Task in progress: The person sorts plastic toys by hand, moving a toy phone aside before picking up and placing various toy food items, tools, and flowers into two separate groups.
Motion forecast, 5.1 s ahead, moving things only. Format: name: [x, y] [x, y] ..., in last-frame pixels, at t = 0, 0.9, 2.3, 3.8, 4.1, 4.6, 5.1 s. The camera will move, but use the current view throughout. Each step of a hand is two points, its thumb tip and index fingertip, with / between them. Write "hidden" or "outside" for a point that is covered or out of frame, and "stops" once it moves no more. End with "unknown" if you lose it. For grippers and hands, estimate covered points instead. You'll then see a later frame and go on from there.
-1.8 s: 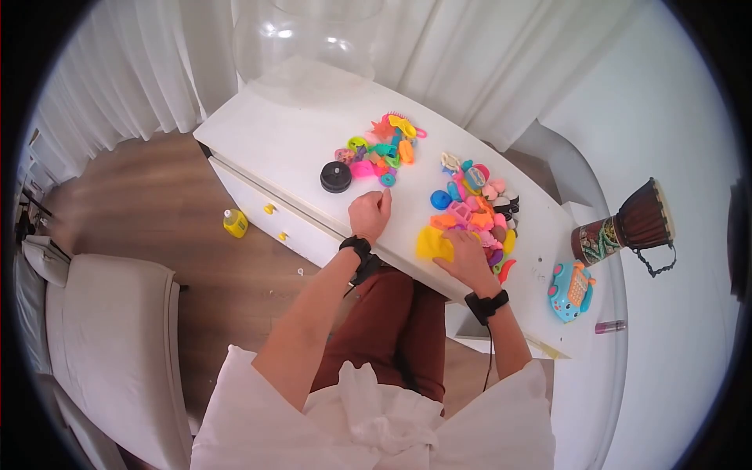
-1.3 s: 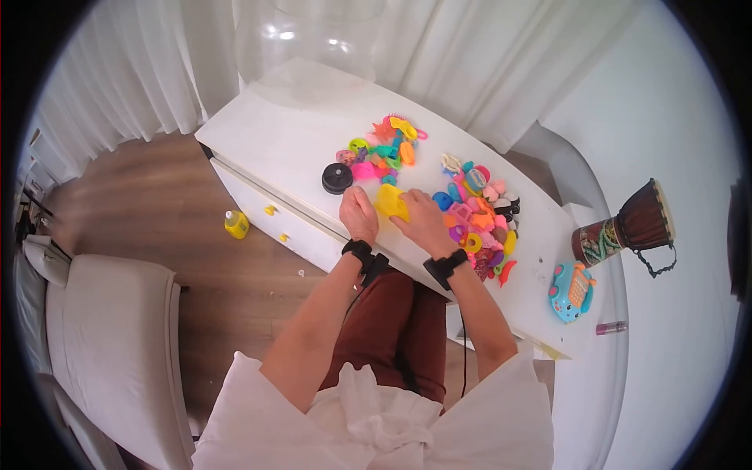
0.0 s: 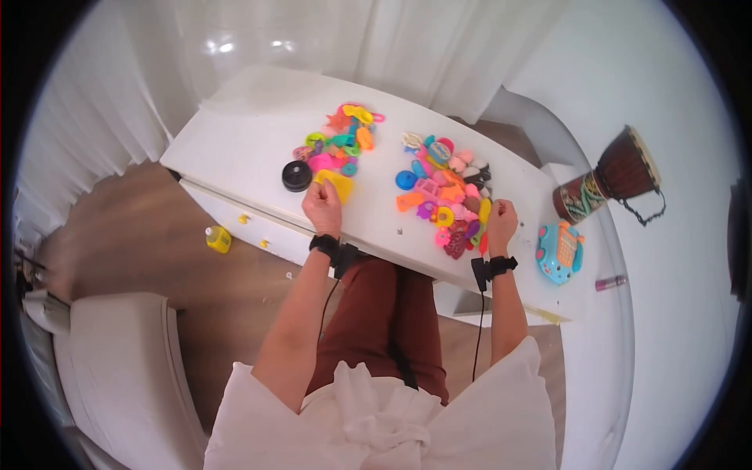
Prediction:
round translucent blue lid: [405, 180] [405, 180] [333, 166] [330, 178] stops
orange toy scissors: [409, 201] [409, 201] [409, 201] [409, 201] [411, 202] [410, 200] [389, 183]
left hand: [327, 180]/[323, 199] [350, 184]/[344, 197] [337, 175]/[335, 157] [407, 209]/[403, 198] [408, 213]/[405, 197] [402, 211]/[400, 201] [382, 197]/[380, 195]
right hand: [494, 202]/[495, 202] [508, 220]/[506, 220] stops

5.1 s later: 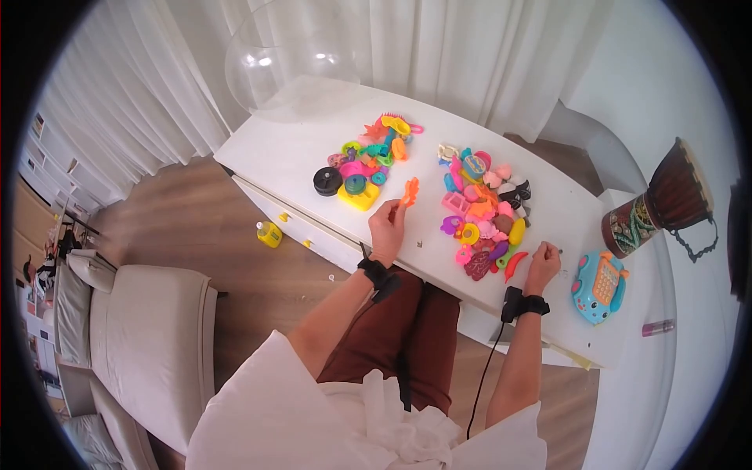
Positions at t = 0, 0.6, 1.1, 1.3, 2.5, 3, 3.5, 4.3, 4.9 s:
orange toy scissors: [410, 193] [382, 168] [373, 169] stops
translucent pink toy box: [456, 203] [456, 203] [456, 203] [456, 203] [456, 203] [455, 202] [427, 174] [398, 166] [398, 168]
left hand: [402, 207]/[401, 205] [389, 178]/[390, 180] [382, 170]/[386, 170] [381, 169]/[386, 169] [399, 176]/[401, 174] [446, 208]/[454, 189] [426, 189]/[417, 178] [404, 177]/[389, 169] [413, 193]/[404, 197]

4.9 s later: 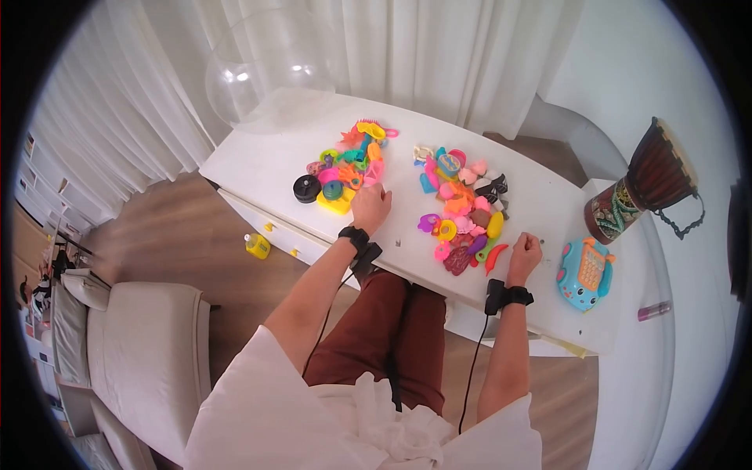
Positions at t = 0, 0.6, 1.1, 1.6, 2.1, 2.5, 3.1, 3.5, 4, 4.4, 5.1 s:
white toy ship wheel: [423, 153] [423, 153] [423, 153] [423, 153] [423, 153] [423, 153] [423, 153] [423, 153] [423, 153] [423, 153] [406, 146]
right hand: [524, 234]/[521, 235] [524, 235]/[522, 236] [436, 180]/[445, 178] [419, 175]/[433, 180] [421, 177]/[439, 178] [432, 173]/[438, 176] [398, 146]/[401, 156] [393, 145]/[397, 154] [398, 148]/[406, 151] [430, 148]/[435, 144] [411, 157]/[419, 146]

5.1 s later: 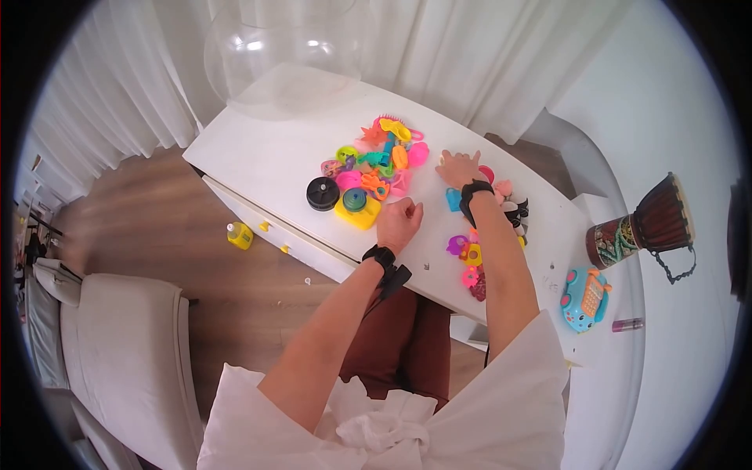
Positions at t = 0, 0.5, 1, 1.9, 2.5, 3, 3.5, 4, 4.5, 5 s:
white toy ship wheel: [435, 155] [423, 149] [410, 151] [417, 150] stops
small blue star toy: hidden hidden hidden [447, 173] [447, 173] [447, 173] [447, 173] [447, 173] [448, 177] [431, 166]
right hand: [440, 169]/[447, 157] [424, 158]/[426, 139] [414, 158]/[408, 141] [541, 238]/[538, 240] [542, 258]/[539, 258] stops

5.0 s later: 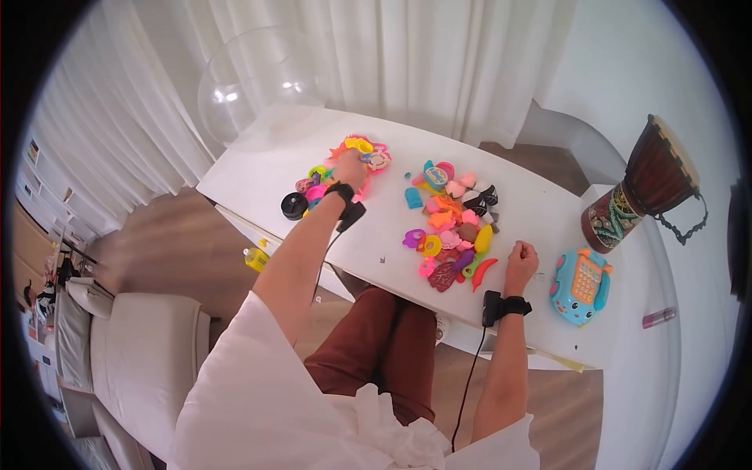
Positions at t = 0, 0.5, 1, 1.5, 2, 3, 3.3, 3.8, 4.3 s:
small blue star toy: [390, 171] [371, 164] [353, 157] stops
left hand: [359, 160]/[361, 159] [344, 162]/[344, 162] [347, 165]/[347, 165] [370, 162]/[370, 161] [403, 176]/[407, 172] [406, 175]/[404, 172] [360, 164]/[357, 161] [342, 183]/[342, 181] [345, 175]/[344, 174]

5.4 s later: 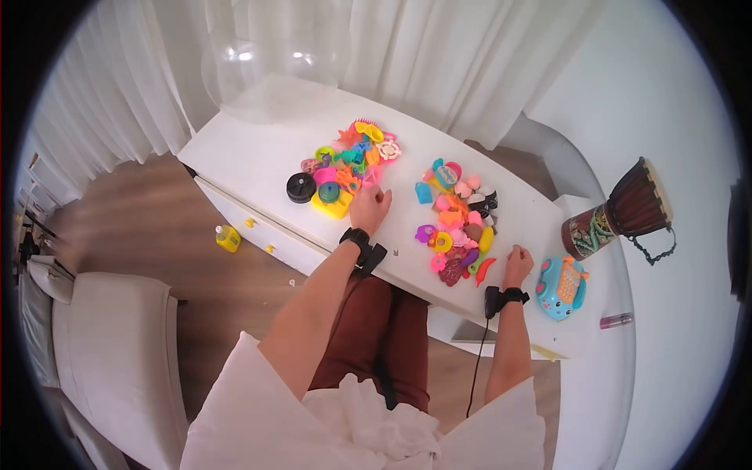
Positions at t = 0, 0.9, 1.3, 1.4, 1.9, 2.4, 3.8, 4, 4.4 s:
light blue toy cup: [424, 193] [421, 187] [374, 151] [356, 151] [349, 156] [352, 160] stops
small pink and white toy: hidden hidden hidden hidden hidden hidden [419, 173] [409, 163] [399, 168]
right hand: [516, 246]/[513, 247] [418, 188]/[431, 191] [378, 158]/[384, 154] [364, 160]/[369, 153] [356, 162]/[364, 158] [357, 165]/[366, 160] [421, 173]/[422, 171] [406, 165]/[409, 161] [396, 174]/[397, 167]

